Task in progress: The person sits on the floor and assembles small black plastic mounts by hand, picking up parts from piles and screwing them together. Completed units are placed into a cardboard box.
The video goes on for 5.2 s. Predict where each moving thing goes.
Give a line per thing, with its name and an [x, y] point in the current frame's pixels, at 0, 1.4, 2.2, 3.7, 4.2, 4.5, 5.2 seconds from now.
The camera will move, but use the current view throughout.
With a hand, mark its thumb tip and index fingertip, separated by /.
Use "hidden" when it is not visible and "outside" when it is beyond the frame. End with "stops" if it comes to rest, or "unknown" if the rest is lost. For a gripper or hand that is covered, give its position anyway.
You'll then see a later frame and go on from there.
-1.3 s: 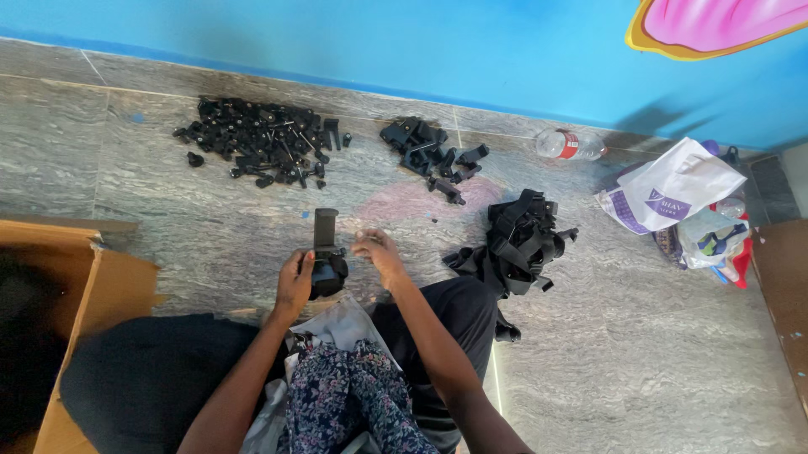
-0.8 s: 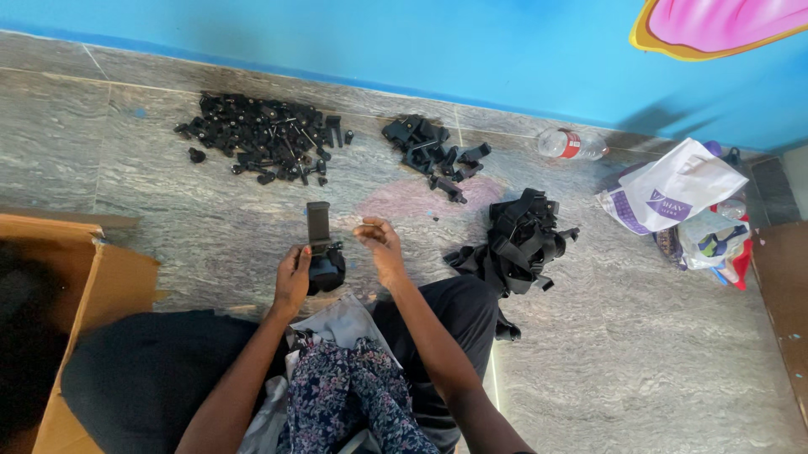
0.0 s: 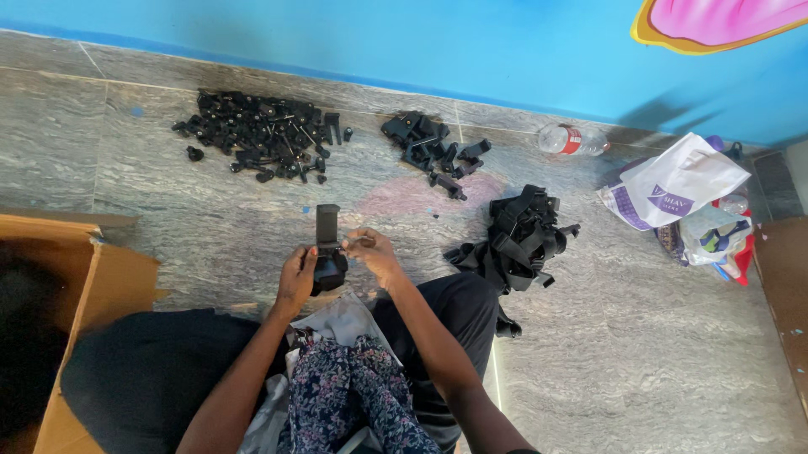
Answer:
black head strap with mount base: [328, 271] [323, 279] [327, 286] [317, 280] [328, 295] [336, 300] [226, 258]
black phone clamp: [327, 224] [318, 225] [313, 232] [288, 228] [341, 246] [351, 252] [392, 235]
black thumbscrew: [346, 246] [337, 252] [335, 258] [363, 237] hidden hidden hidden
small black mount adapter: [327, 247] [319, 249] [316, 257] [297, 256] [330, 271] [344, 277] [382, 250]
left hand: [314, 249]/[319, 256] [308, 250]/[316, 260] [304, 262]/[313, 269] [278, 255]/[299, 255] [328, 284]/[333, 277] [339, 292]/[344, 285] [200, 273]/[187, 251]
right hand: [344, 244]/[348, 238] [344, 241]/[345, 246] [354, 245]/[353, 251] [365, 234]/[367, 225] [343, 247]/[335, 248] [359, 243]/[350, 255] [396, 225]/[386, 235]

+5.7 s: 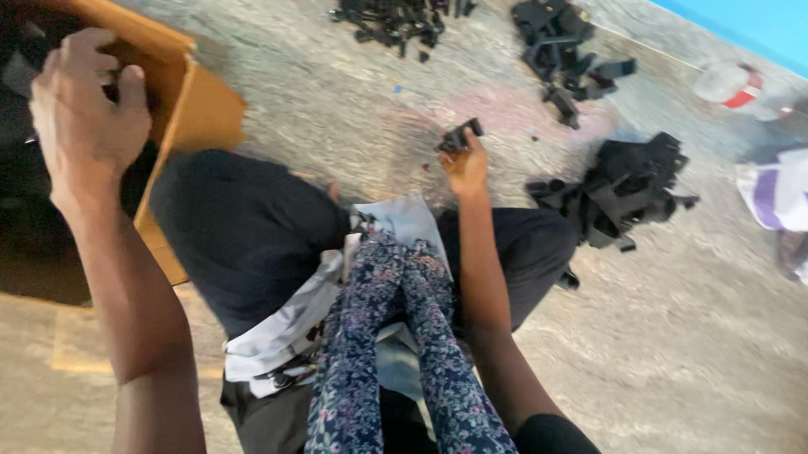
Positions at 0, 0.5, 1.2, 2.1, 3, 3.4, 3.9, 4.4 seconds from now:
black phone clamp: [461, 136] [427, 139] [420, 141] [428, 142] [431, 138] [435, 140] [437, 140] [433, 134]
small black mount adapter: [442, 149] [402, 155] [393, 150] [399, 148] [402, 145] [408, 150] [380, 162] [384, 169]
left hand: [121, 81]/[110, 58] [414, 171]/[393, 147] [397, 148]/[392, 159] [378, 135]/[388, 140] [366, 127]/[397, 129] [359, 116]/[389, 133] [368, 119]/[387, 130] [388, 177]/[383, 166]
right hand: [470, 129]/[454, 132] [428, 136]/[427, 136] [422, 142]/[426, 133] [431, 141]/[436, 131] [434, 135]/[438, 128] [439, 138]/[441, 128] [440, 138]/[443, 130] [430, 132]/[430, 129]

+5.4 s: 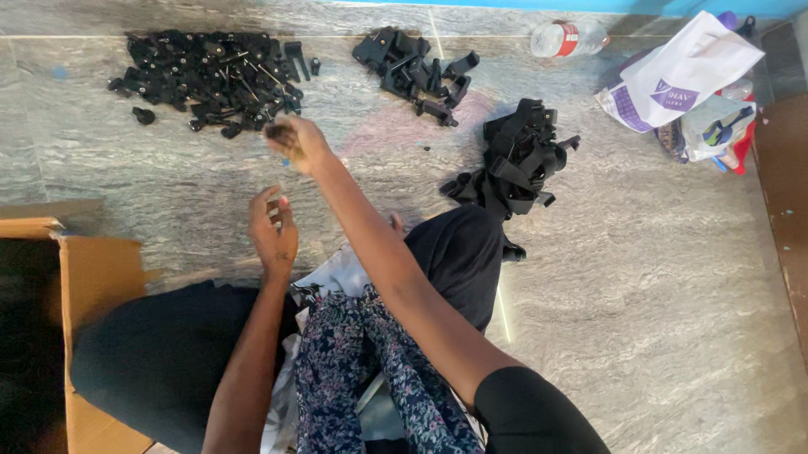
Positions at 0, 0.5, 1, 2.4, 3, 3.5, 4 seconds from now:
black head strap with phone clamp attached: hidden hidden hidden [285, 198] [283, 200] [293, 222] [312, 208]
left hand: [286, 200]/[279, 190] [276, 209]/[263, 204] [525, 187]/[521, 178] [296, 217]/[271, 199] [313, 222]/[276, 183] [312, 212]/[305, 200] [314, 194]/[310, 192]
right hand: [288, 114]/[274, 122] [417, 122]/[406, 124] [527, 221]/[528, 208] [324, 204]/[322, 181] [321, 203]/[319, 194] [330, 201]/[328, 208] [325, 179]/[332, 193]

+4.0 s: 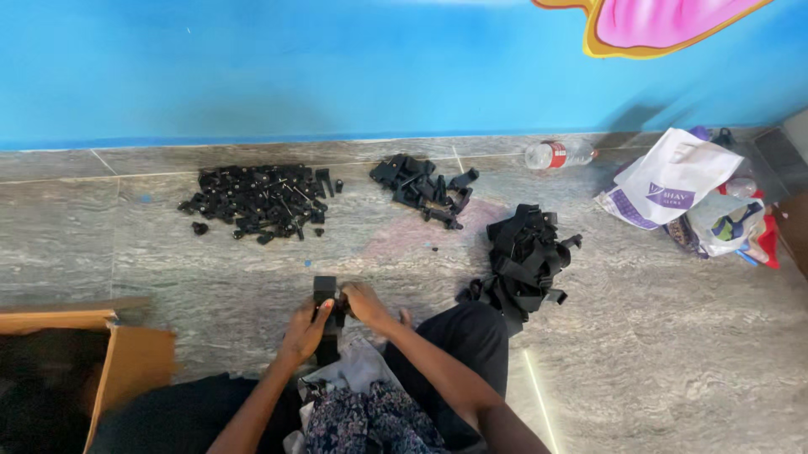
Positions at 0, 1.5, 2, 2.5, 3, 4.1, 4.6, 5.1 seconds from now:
black head strap with phone clamp attached: [327, 313] [318, 316] [327, 315] [336, 311] [305, 304] [323, 360] [315, 316] [325, 309]
left hand: [327, 299]/[326, 298] [310, 292]/[324, 294] [335, 317]/[336, 301] [335, 334]/[305, 279] [261, 294]/[235, 269] [322, 321]/[353, 330] [322, 312]/[318, 285] [326, 326]/[329, 312]
right hand: [340, 286]/[346, 299] [339, 308]/[337, 292] [343, 301]/[347, 296] [354, 282]/[357, 305] [340, 280]/[358, 294] [331, 329]/[345, 324] [340, 290]/[341, 287] [352, 294]/[355, 294]

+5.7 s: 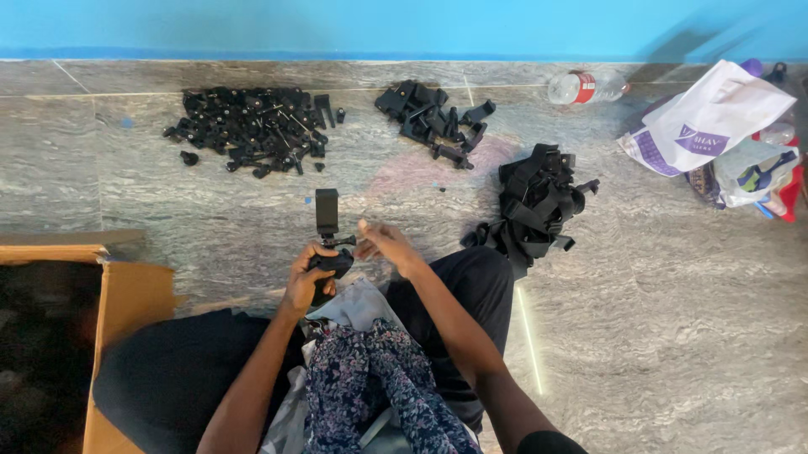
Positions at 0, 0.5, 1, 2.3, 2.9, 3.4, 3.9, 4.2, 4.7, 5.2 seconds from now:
right hand: [363, 232]/[361, 239] [358, 230]/[354, 227] [406, 191]/[376, 194] [365, 223]/[360, 230] [356, 235]/[357, 235] [364, 230]/[365, 228] [355, 236]/[351, 236] [365, 223]/[357, 225] [368, 229]/[363, 229] [360, 236]/[358, 243]

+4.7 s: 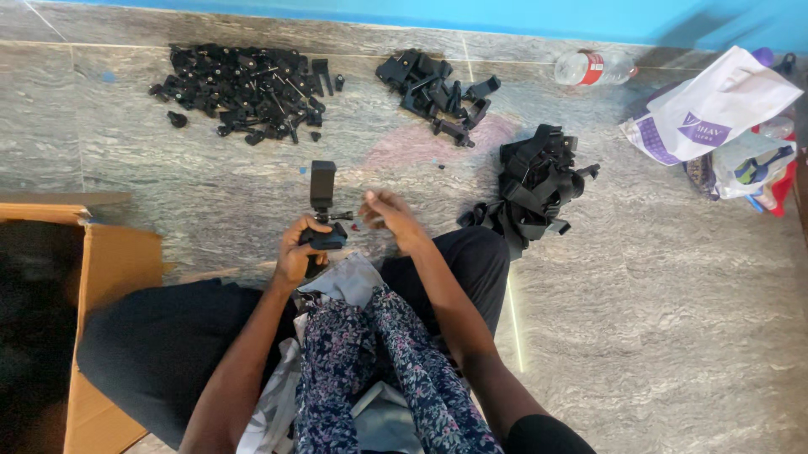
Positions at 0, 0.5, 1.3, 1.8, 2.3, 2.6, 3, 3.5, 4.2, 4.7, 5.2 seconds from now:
left hand: [321, 241]/[322, 233] [323, 241]/[326, 235] [319, 246]/[323, 235] [322, 254]/[327, 241] [323, 252]/[328, 240] [322, 250]/[325, 238] [323, 252]/[326, 239] [321, 242]/[330, 224] [328, 239]/[333, 227] [321, 249]/[327, 232] [292, 226]/[313, 224]
right hand: [367, 204]/[361, 204] [358, 211]/[356, 218] [355, 217]/[354, 210] [365, 207]/[365, 200] [357, 211]/[355, 223] [361, 208]/[355, 211] [366, 210]/[365, 206] [365, 194]/[359, 206] [368, 202]/[368, 198] [353, 207]/[352, 219] [348, 207]/[348, 214]

